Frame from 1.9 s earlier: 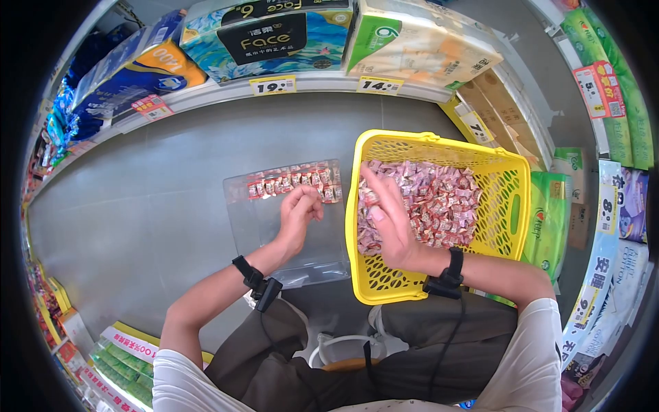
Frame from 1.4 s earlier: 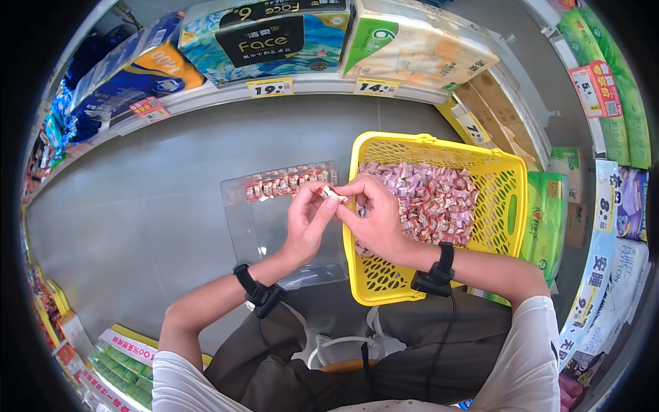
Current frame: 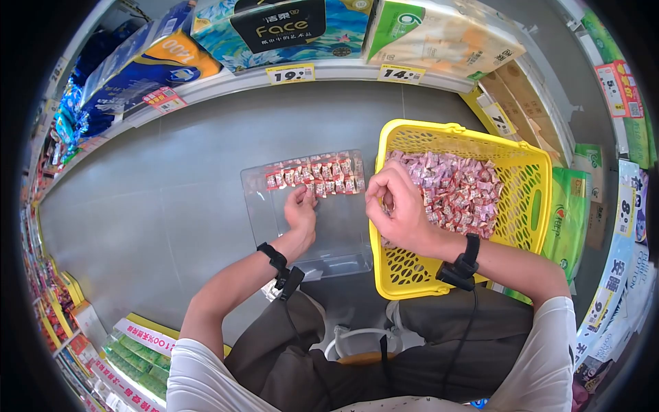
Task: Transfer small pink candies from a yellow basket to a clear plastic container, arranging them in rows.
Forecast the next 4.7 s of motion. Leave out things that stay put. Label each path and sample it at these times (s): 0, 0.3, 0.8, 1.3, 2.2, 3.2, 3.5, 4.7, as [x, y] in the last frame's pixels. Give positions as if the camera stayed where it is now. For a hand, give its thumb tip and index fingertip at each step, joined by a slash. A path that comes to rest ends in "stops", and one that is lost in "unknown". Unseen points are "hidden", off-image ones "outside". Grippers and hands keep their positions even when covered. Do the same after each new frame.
red and white wrapped candy: hidden hidden hidden hidden hidden [366, 218] [366, 214] [306, 189]
left hand: [309, 188]/[305, 184] [307, 190]/[303, 187] [308, 189]/[306, 187] [310, 187]/[309, 185] [331, 189]/[334, 189] [360, 201]/[367, 191] [355, 197]/[360, 193] [306, 187]/[304, 188]
right hand: [372, 197]/[375, 190] [375, 199]/[376, 191] [375, 199]/[377, 192] [404, 174]/[400, 173] [402, 240]/[402, 234] [378, 216]/[380, 214] [374, 224]/[370, 205] [398, 190]/[395, 208]

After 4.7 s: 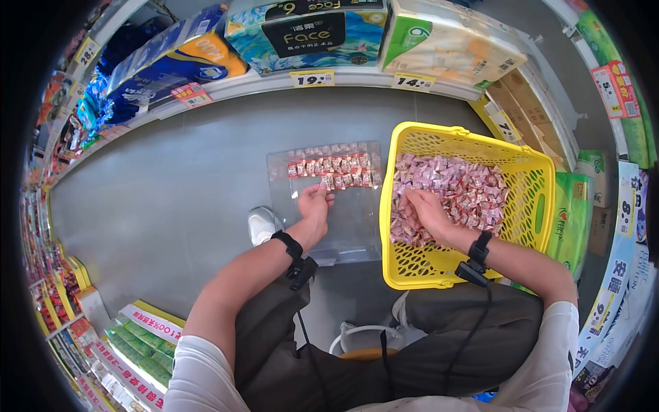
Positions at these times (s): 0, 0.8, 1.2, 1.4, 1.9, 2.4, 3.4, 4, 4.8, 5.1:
red and white wrapped candy: hidden hidden hidden hidden [408, 231] [369, 214] [371, 187] [315, 183] stops
left hand: [323, 182]/[321, 184] [316, 184]/[316, 183] [320, 187]/[318, 185] [325, 192]/[318, 185] [336, 188]/[340, 183] [346, 180]/[350, 178] [364, 192]/[371, 185] [313, 185]/[310, 181] [315, 191]/[305, 182] [315, 193]/[307, 181]
right hand: [408, 186]/[405, 203] [410, 204]/[410, 216] [418, 220]/[417, 216] [416, 238]/[418, 231] [412, 236]/[416, 229] [376, 222]/[374, 208] [377, 194]/[386, 191] [390, 190]/[397, 193] [417, 222]/[420, 222] [419, 234]/[428, 225]

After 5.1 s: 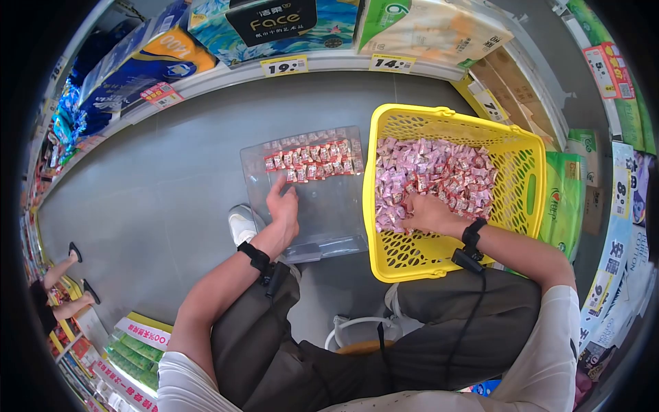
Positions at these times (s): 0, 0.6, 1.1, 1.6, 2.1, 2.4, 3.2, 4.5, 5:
red and white wrapped candy: hidden [390, 192] [358, 182] [355, 177] [291, 174] [285, 179] stops
left hand: [294, 187]/[285, 175] [301, 185]/[302, 180] [325, 169]/[334, 174] [347, 184]/[355, 181] [294, 172]/[298, 173] [286, 179]/[289, 183] [289, 187]/[277, 182] [307, 183]/[307, 184] [311, 180]/[313, 182]
right hand: [406, 222]/[415, 212] [394, 188]/[390, 189] [364, 187]/[358, 176] [361, 176]/[358, 167] [369, 173]/[363, 167] [369, 175]/[364, 170] [371, 176]/[365, 170] [409, 204]/[417, 195] [403, 191]/[409, 193]

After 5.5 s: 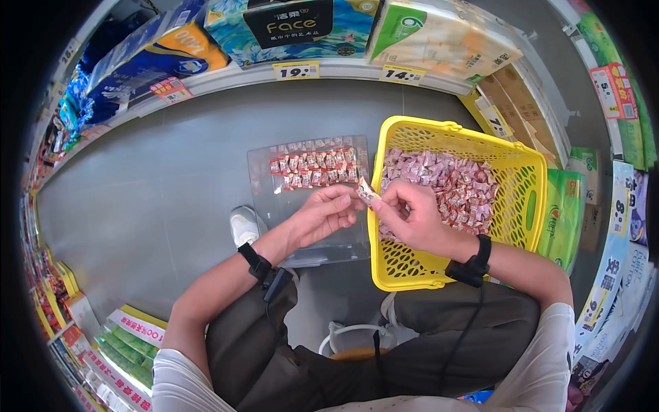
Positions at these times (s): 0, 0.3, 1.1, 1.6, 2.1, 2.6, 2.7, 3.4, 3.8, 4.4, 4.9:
red and white wrapped candy: [367, 192] [359, 191] [359, 183] [357, 182] [349, 173] [281, 185] stops
left hand: [348, 193]/[356, 192] [352, 191]/[360, 189] [355, 191]/[360, 176] [348, 189]/[351, 180] [341, 185]/[344, 183] [285, 186]/[287, 188] [284, 188]/[287, 189] [286, 192]/[282, 189] [309, 194]/[311, 191] [313, 193]/[316, 191] [317, 193]/[320, 190]
right hand: [378, 202]/[388, 206] [368, 203]/[376, 206] [369, 178]/[370, 172] [365, 180]/[367, 178] [366, 176]/[367, 175] [369, 179]/[372, 179] [369, 179]/[372, 179] [402, 173]/[402, 182] [409, 217]/[402, 204] [408, 219]/[402, 206] [397, 227]/[400, 217]

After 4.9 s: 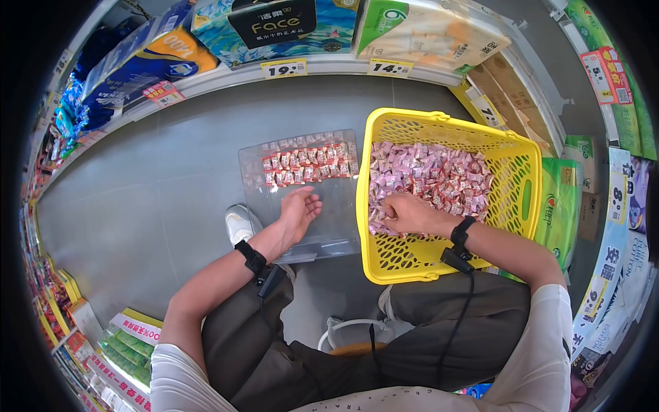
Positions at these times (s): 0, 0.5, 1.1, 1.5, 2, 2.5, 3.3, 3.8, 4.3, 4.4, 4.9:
red and white wrapped candy: hidden [379, 185] [357, 199] [338, 179] [346, 178] stops
red and white wrapped candy: hidden hidden hidden hidden hidden hidden hidden hidden [397, 195] [392, 189] [349, 184]
left hand: [308, 188]/[312, 186] [324, 181]/[329, 181] [344, 196]/[351, 191] [332, 182]/[336, 180] [344, 178]/[344, 181] [343, 182]/[342, 183] [322, 184]/[320, 171] [328, 191]/[331, 186] [328, 190]/[332, 187] [328, 188]/[333, 184] [324, 155]/[334, 158]
right hand: [389, 220]/[392, 210] [371, 191]/[376, 191] [359, 186]/[363, 189] [373, 167]/[376, 170] [386, 166]/[389, 173] [384, 168]/[387, 176] [395, 193]/[393, 192] [407, 220]/[400, 209] [394, 204]/[397, 201] [388, 195]/[392, 194] [358, 181]/[354, 181]

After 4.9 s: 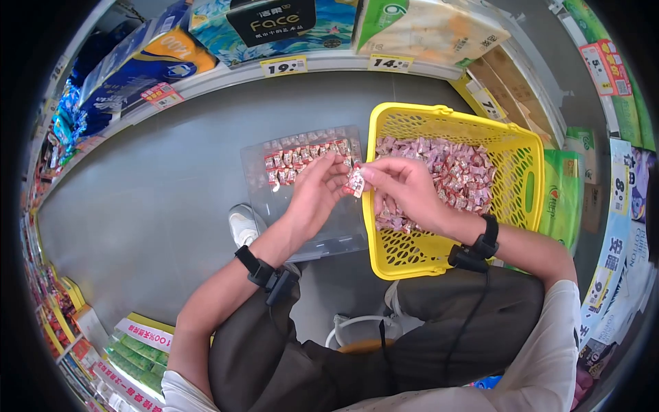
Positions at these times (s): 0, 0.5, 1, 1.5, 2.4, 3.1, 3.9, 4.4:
red and white wrapped candy: [356, 182] [365, 184] [356, 174] [342, 182] stops
red and white wrapped candy: hidden hidden hidden hidden [405, 195] [396, 188] [364, 171] [340, 167]
left hand: [330, 154]/[340, 157] [357, 181]/[360, 174] [349, 178]/[351, 169] [340, 180]/[337, 178] [335, 188]/[330, 182] [327, 178]/[329, 175] [351, 173]/[356, 162] [333, 166]/[334, 161]
right hand: [366, 179]/[362, 179] [374, 170]/[370, 173] [379, 161]/[373, 166] [402, 177]/[401, 183] [409, 197]/[411, 199] [394, 180]/[391, 191] [371, 178]/[375, 173] [385, 164]/[384, 168]

